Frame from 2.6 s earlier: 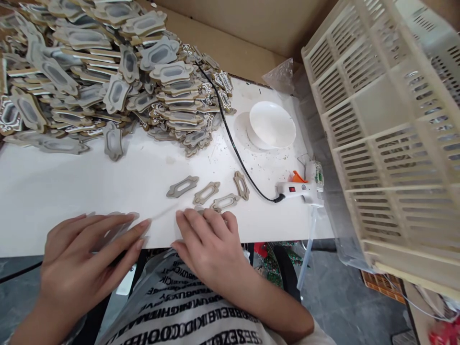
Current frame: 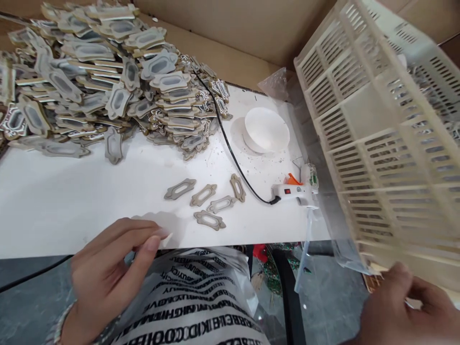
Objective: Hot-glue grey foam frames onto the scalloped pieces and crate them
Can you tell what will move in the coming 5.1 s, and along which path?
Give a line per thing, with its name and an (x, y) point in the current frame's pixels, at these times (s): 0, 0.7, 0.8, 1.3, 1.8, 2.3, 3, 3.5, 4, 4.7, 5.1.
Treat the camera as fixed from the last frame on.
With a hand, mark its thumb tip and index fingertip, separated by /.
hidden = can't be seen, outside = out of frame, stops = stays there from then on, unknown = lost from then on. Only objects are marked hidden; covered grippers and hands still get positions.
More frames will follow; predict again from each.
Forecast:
grey scalloped frame piece: (238, 188) (238, 188) (238, 188) (238, 188) (238, 188) (238, 188) (238, 188) (238, 188) (240, 194) (248, 190) hidden
small translucent film insert: (166, 237) (186, 242) (183, 236) (175, 191) (177, 190) (180, 188) (180, 188) hidden hidden hidden hidden
left hand: (151, 237)/(167, 238) (171, 245)/(190, 247) (168, 239)/(187, 239) (161, 211)/(172, 196) (158, 216)/(168, 198) (121, 240)/(130, 227) (165, 233)/(176, 219) (238, 216)/(246, 197) (232, 219)/(239, 206) (236, 205)/(238, 195) (267, 195)/(264, 187)

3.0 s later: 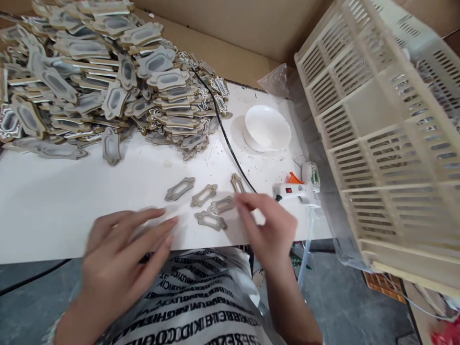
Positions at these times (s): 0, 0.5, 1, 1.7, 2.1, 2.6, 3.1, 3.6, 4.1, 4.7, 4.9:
white hot glue gun: (304, 189) (304, 189) (304, 189) (304, 189) (304, 189) (320, 186) (395, 168) (359, 145) (330, 116) (310, 131) (308, 129)
grey scalloped frame piece: (238, 185) (238, 185) (241, 195) (249, 190) hidden hidden hidden (256, 196) (243, 193) (274, 160) (264, 161)
left hand: (166, 235)/(177, 222) (239, 216)/(247, 197) (233, 220)/(240, 207) (237, 206)/(239, 196) (268, 195)/(265, 187) (295, 189)/(291, 188) (359, 192)/(349, 176) (255, 196)/(246, 184) (239, 197)/(236, 194) (261, 162)/(251, 158) (257, 164)/(238, 156)
right hand: (237, 206)/(225, 205) (252, 187)/(246, 188) (245, 193)/(240, 193) (246, 191)/(245, 181) (305, 226)/(312, 220) (285, 260)/(281, 265) (353, 208)/(336, 179) (336, 156)/(290, 149) (307, 126)/(296, 126) (286, 141)/(273, 140) (282, 140)/(272, 137)

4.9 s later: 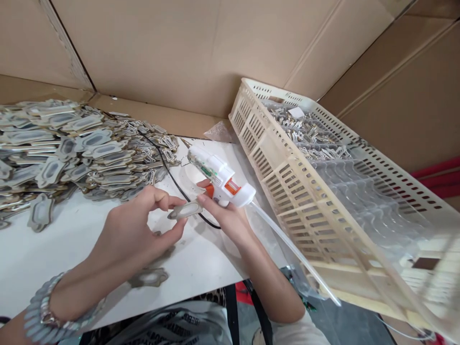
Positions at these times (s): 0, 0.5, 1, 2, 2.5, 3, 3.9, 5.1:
white hot glue gun: (219, 179) (204, 198) (198, 215) (195, 216) (198, 216) (200, 215) (199, 217) (190, 225)
grey scalloped frame piece: (186, 210) (169, 201) (141, 178) (138, 178) (139, 178) (140, 180) (130, 177) (126, 175)
left hand: (178, 215)/(159, 211) (164, 200)/(154, 193) (135, 181)/(122, 173) (134, 180)/(118, 174) (134, 181)/(117, 174) (138, 184)/(124, 172) (133, 178)/(131, 156) (129, 178)/(125, 158)
right hand: (198, 192)/(196, 187) (194, 203)/(191, 199) (193, 213)/(188, 213) (196, 212)/(187, 217) (197, 214)/(188, 219) (200, 214)/(193, 220) (197, 215)/(190, 220) (190, 219)/(184, 226)

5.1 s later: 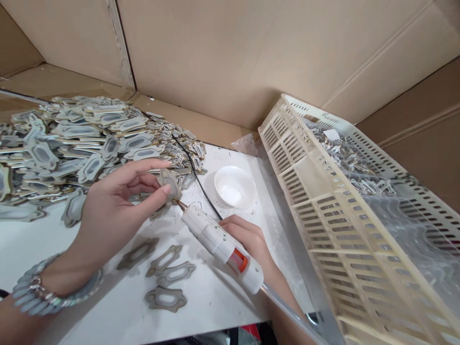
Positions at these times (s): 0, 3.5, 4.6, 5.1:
white hot glue gun: (219, 245) (235, 209) (236, 208) (260, 209)
grey scalloped frame piece: (169, 184) hidden outside hidden
right hand: (220, 238)/(213, 245) (233, 215)/(232, 219) (234, 217)/(232, 218) (235, 216)/(234, 215)

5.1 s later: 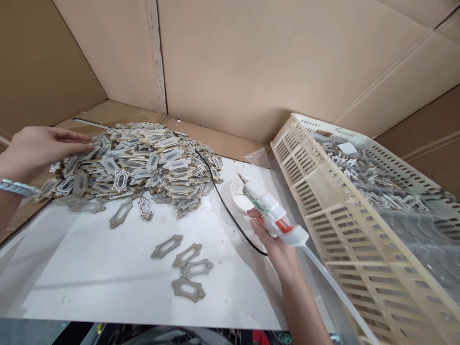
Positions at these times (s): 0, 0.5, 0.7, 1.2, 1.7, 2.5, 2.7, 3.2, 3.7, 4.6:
white hot glue gun: (273, 213) (284, 206) (286, 206) (285, 208) (286, 214) (249, 243) (246, 243) (248, 241) (269, 225) (282, 235)
grey scalloped frame piece: (167, 246) (167, 246) (169, 244) (170, 235) (194, 204) (193, 199) (194, 199) (194, 199) (224, 228) (241, 258)
right hand: (250, 218)/(249, 218) (263, 214)/(259, 215) (263, 214)/(261, 219) (263, 216)/(262, 222) (259, 221)/(257, 227) (238, 238)/(234, 245) (239, 238)/(233, 243) (240, 236)/(236, 242) (232, 242)/(230, 220) (241, 261)/(245, 263)

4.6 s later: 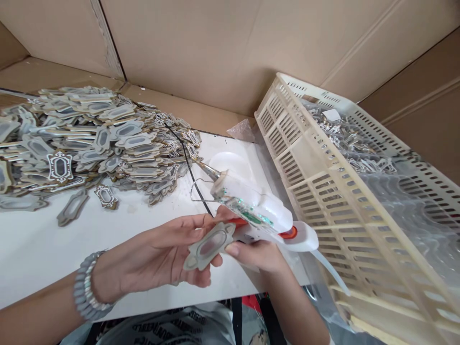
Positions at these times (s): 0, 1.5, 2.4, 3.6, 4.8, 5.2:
white hot glue gun: (260, 213) (230, 223) (243, 203) (240, 201) (248, 204) (250, 207)
grey scalloped frame piece: (210, 246) (149, 183) (130, 165) hidden (140, 193) (138, 180)
left hand: (210, 232)/(226, 229) (160, 191)/(155, 171) (147, 175)/(120, 154) (101, 188)/(104, 183) (131, 195)/(155, 169) (129, 177)/(146, 158)
right hand: (214, 247)/(223, 245) (212, 225)/(218, 232) (222, 207)/(232, 220) (220, 207)/(232, 218) (222, 204)/(240, 223) (223, 206)/(236, 220)

